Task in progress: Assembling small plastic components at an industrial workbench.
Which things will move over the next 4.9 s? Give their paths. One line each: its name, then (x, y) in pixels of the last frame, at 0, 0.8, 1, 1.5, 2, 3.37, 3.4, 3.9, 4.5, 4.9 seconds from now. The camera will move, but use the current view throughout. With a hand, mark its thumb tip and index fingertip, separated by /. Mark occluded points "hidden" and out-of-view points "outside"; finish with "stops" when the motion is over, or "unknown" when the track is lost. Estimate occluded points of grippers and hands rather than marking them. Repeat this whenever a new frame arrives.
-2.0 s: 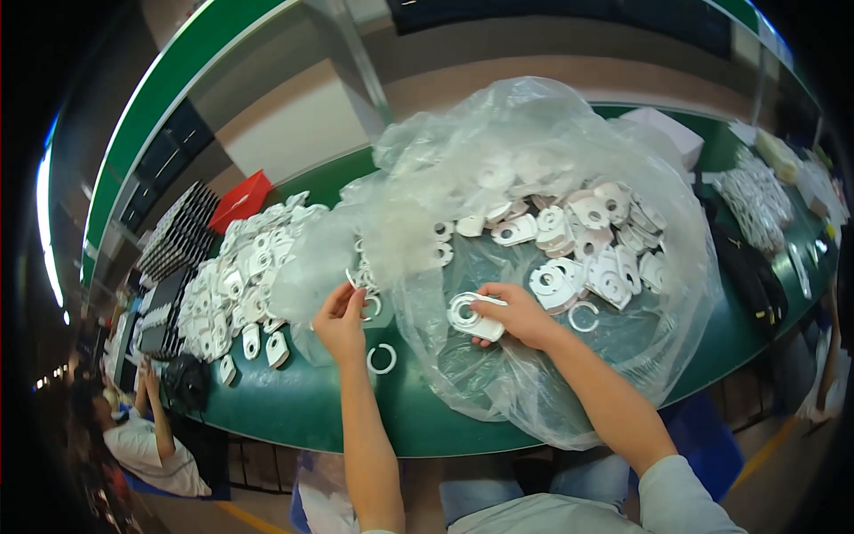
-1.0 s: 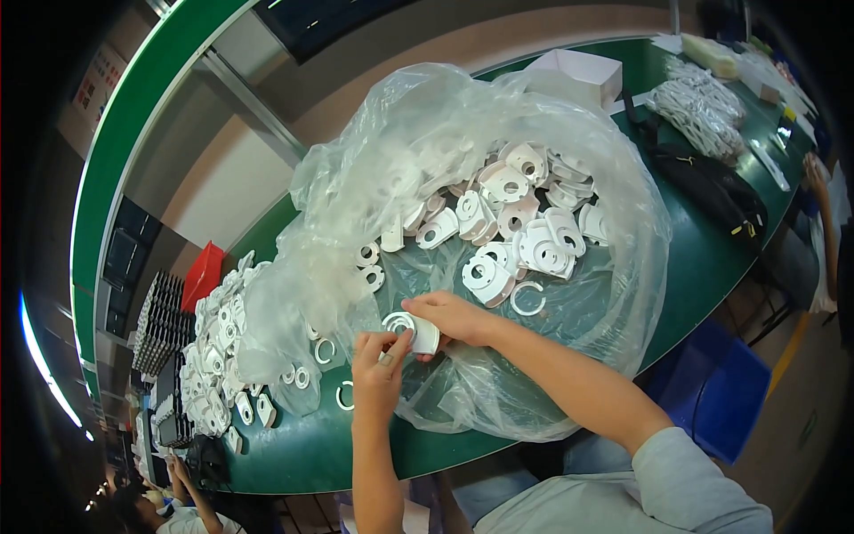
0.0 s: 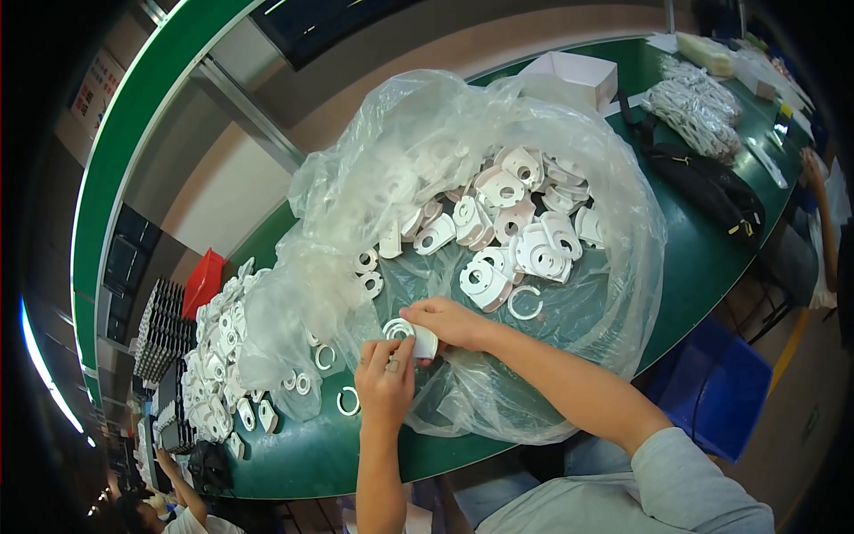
white plastic housing plate: (412, 338) (411, 322) (406, 319) (398, 330) (402, 336) (401, 344) (402, 344) (411, 360) (399, 370) (226, 423)
white C-shaped clip ring: (396, 328) (395, 315) (391, 309) (392, 328) (390, 328) (391, 339) (392, 338) (399, 355) (382, 370) hidden
left hand: (406, 355)/(410, 338) (408, 356)/(411, 331) (374, 342)/(366, 326) (380, 340)/(374, 330) (375, 340)/(375, 334) (387, 347)/(383, 332) (387, 348)/(383, 333) (388, 350)/(386, 341) (364, 373)/(362, 359) (224, 437)/(222, 434)
right hand: (401, 310)/(405, 332) (404, 310)/(411, 321) (407, 313)/(402, 311) (409, 337)/(394, 330) (406, 341)/(394, 335) (396, 339)/(397, 342) (397, 340)/(397, 343) (397, 344)/(408, 349) (413, 314)/(411, 333) (407, 323)/(407, 340)

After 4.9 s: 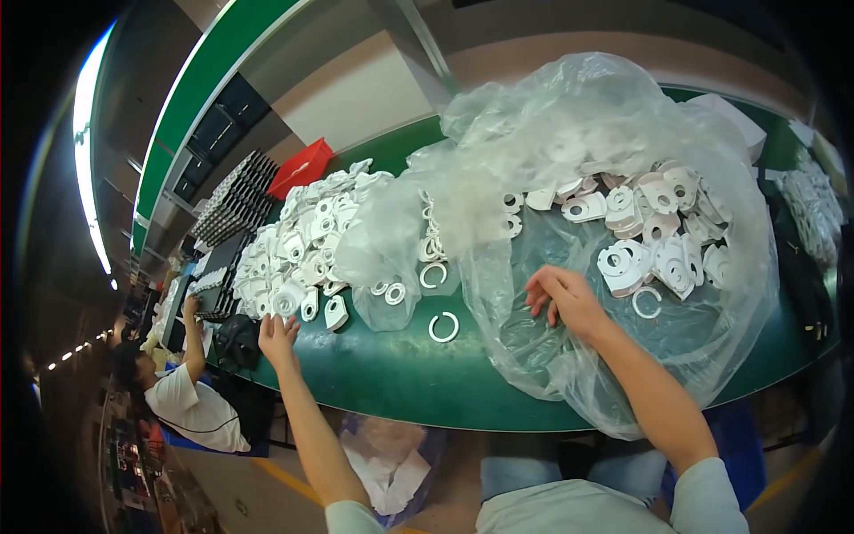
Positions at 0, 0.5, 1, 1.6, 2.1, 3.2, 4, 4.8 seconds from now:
white plastic housing plate: (619, 263) (619, 263) (618, 244) (531, 314) (523, 290) (535, 288) stops
small white round ring: (395, 294) (395, 294) (390, 291) (514, 300) (511, 285) (522, 278) stops
white C-shaped clip ring: (443, 327) (443, 327) (443, 327) (443, 327) (445, 326) (511, 256) (510, 272) (516, 272)
left hand: (278, 314)/(276, 311) (405, 306)/(398, 293) (399, 309)/(389, 292) (483, 342)/(517, 318) (434, 335)/(440, 319) (511, 282)/(515, 271) (505, 288)/(508, 278) (510, 301)/(526, 285)
right hand: (541, 274)/(531, 290) (619, 186)/(614, 189) (617, 267)/(618, 249) (548, 293)/(519, 298) (538, 273)/(516, 280) (539, 268)/(520, 281) stops

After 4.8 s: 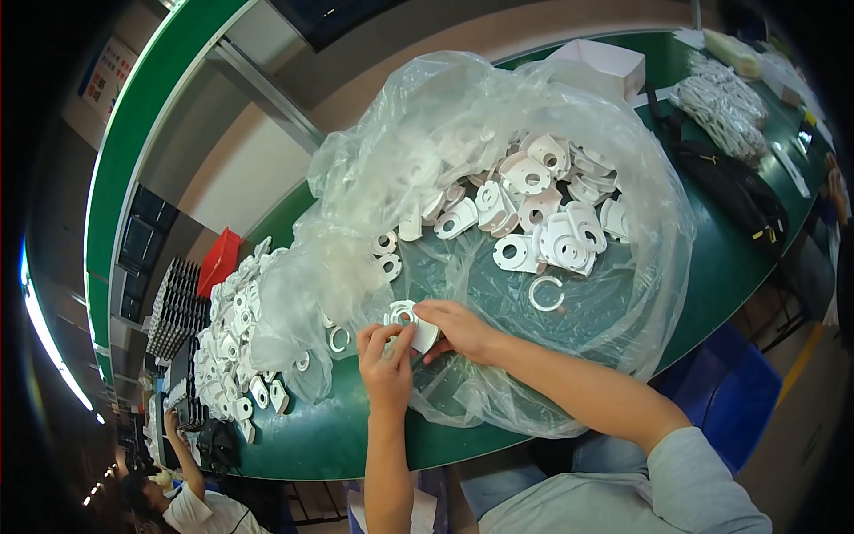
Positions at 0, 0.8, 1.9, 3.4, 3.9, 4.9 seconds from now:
white plastic housing plate: (414, 326) (422, 323) (423, 324) (432, 347) (425, 341) (412, 347)
small white round ring: (403, 318) (412, 316) (415, 315) (424, 341) (417, 339) hidden
white C-shaped clip ring: (399, 316) (411, 309) (408, 314) (417, 332) (413, 332) (403, 342)
left hand: (406, 344)/(412, 326) (410, 350)/(421, 324) (407, 336)/(394, 316) (409, 337)/(406, 328) (406, 337)/(401, 331) (400, 351)/(394, 342)
right hand: (417, 303)/(407, 320) (421, 309)/(413, 321) (428, 302)/(417, 317) (422, 327)/(421, 334) (424, 324)/(422, 325) (421, 346)/(408, 334)

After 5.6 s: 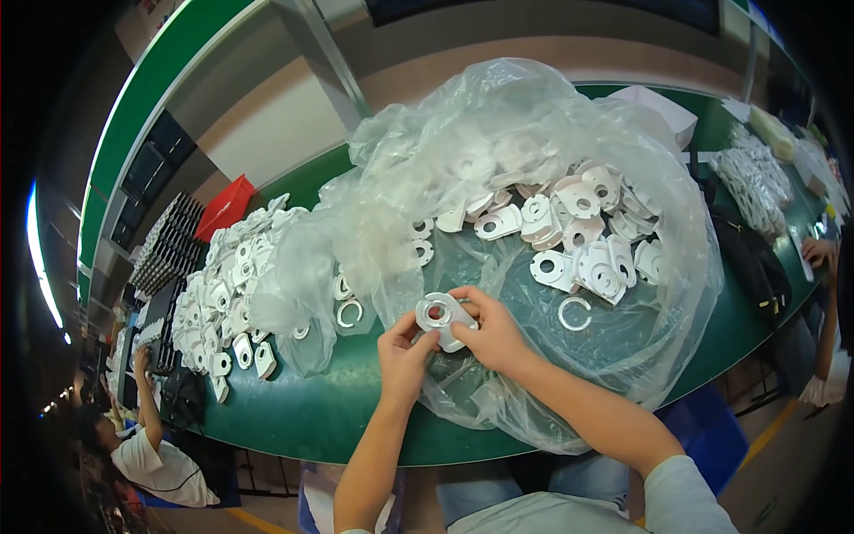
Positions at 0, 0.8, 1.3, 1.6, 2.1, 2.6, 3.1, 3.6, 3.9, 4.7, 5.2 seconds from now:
white plastic housing plate: (444, 319) (221, 356) hidden hidden hidden hidden hidden hidden hidden hidden hidden
white plastic housing plate: (498, 223) (498, 223) (498, 223) (498, 223) (499, 214) (449, 339) (460, 357) (455, 340) (451, 337) (451, 327) (451, 327)
small white round ring: (300, 330) (300, 330) (300, 330) (300, 330) (304, 328) (437, 341) (444, 362) (443, 337) (440, 330) (443, 318) (443, 318)
white C-shaped clip ring: (350, 314) (350, 314) (350, 314) (350, 314) (350, 314) (350, 314) (350, 314) (350, 314) (348, 314) (434, 312) (438, 312)
left hand: (436, 334)/(434, 312) (216, 361)/(215, 359) (293, 349)/(298, 339) (314, 339)/(308, 333) (314, 339)/(309, 338) (437, 360)/(434, 351) (421, 378)/(433, 370) (366, 341)/(367, 329) (350, 329)/(344, 322) (417, 319)/(416, 310) (420, 317)/(419, 310)
right hand: (450, 328)/(443, 302) (458, 313)/(450, 316) (508, 244)/(503, 237) (510, 228)/(505, 220) (504, 236)/(498, 204) (461, 360)/(424, 309) (452, 343)/(445, 327) (454, 344)/(444, 325) (458, 342)/(447, 319) (463, 341)/(447, 305) (462, 340)/(447, 304)

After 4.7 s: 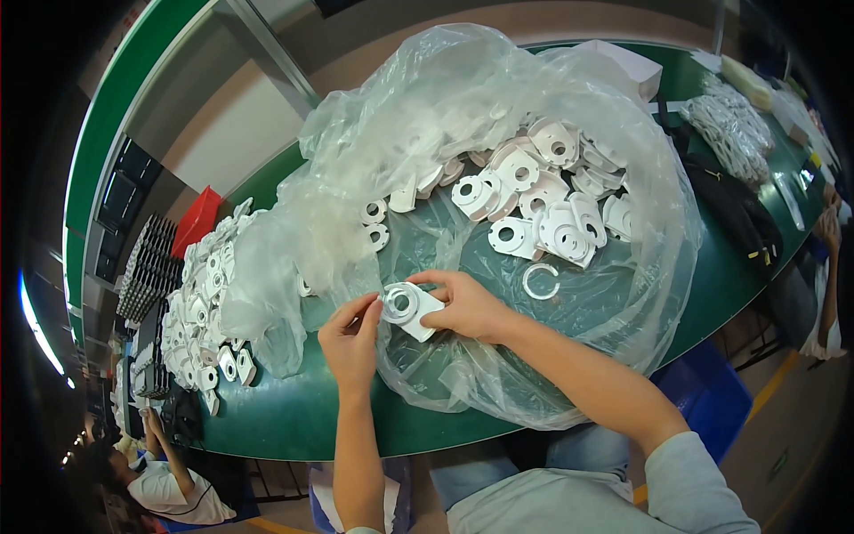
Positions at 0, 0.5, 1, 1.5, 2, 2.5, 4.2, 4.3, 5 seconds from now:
white plastic housing plate: (412, 310) (413, 310) (418, 310) (419, 311) (420, 312) (414, 306) (425, 333) (428, 329) (260, 402)
small white round ring: (402, 302) (401, 302) (405, 302) (407, 303) (409, 304) (402, 299) (417, 331) (419, 325) (253, 409)
white C-shaped clip ring: (391, 296) (394, 296) (398, 300) (401, 301) (403, 302) (398, 296) (414, 324) (417, 317) (250, 410)
right hand: (425, 323)/(407, 287) (424, 322)/(407, 286) (419, 317)/(409, 287) (421, 317)/(412, 289) (421, 318)/(413, 289) (416, 314)/(407, 291) (412, 316)/(422, 333) (413, 310)/(421, 329) (423, 300)/(418, 310)

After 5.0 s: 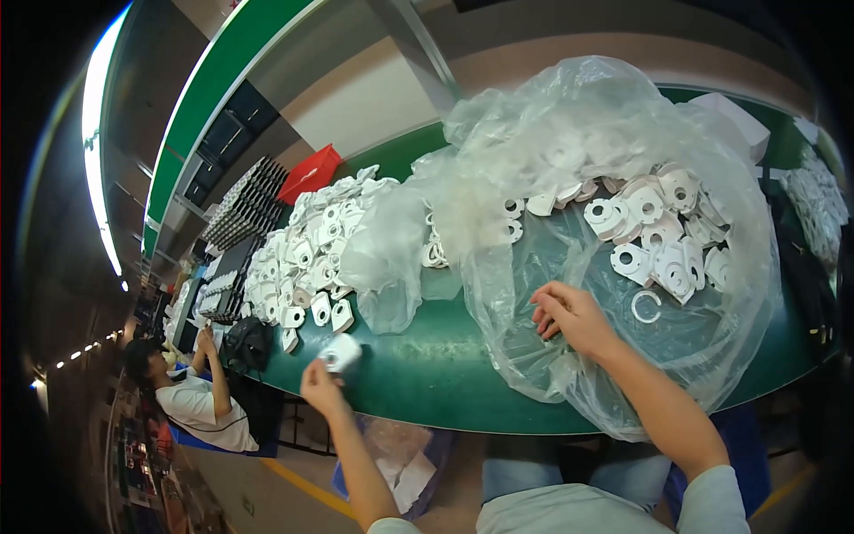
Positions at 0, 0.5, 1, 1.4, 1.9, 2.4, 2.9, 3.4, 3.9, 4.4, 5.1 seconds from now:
bunch of white C-shaped rings: (435, 251) (435, 251) (435, 251) (435, 251) (435, 251) (435, 251) (435, 251) (435, 251) (432, 248) (441, 268) (433, 271)
white plastic housing plate: (602, 215) (602, 215) (602, 215) (602, 215) (602, 215) (602, 215) (602, 215) (602, 215) (602, 215) (600, 221) (527, 270)
left hand: (318, 358)/(320, 356) (387, 287)/(391, 283) (417, 242)/(407, 222) (416, 233)/(411, 218) (410, 289)/(407, 275) (402, 254)/(395, 238) (411, 273)/(403, 259) (378, 276)/(376, 282) (440, 263)/(430, 238) (450, 277)/(436, 251) (378, 344)/(372, 334)

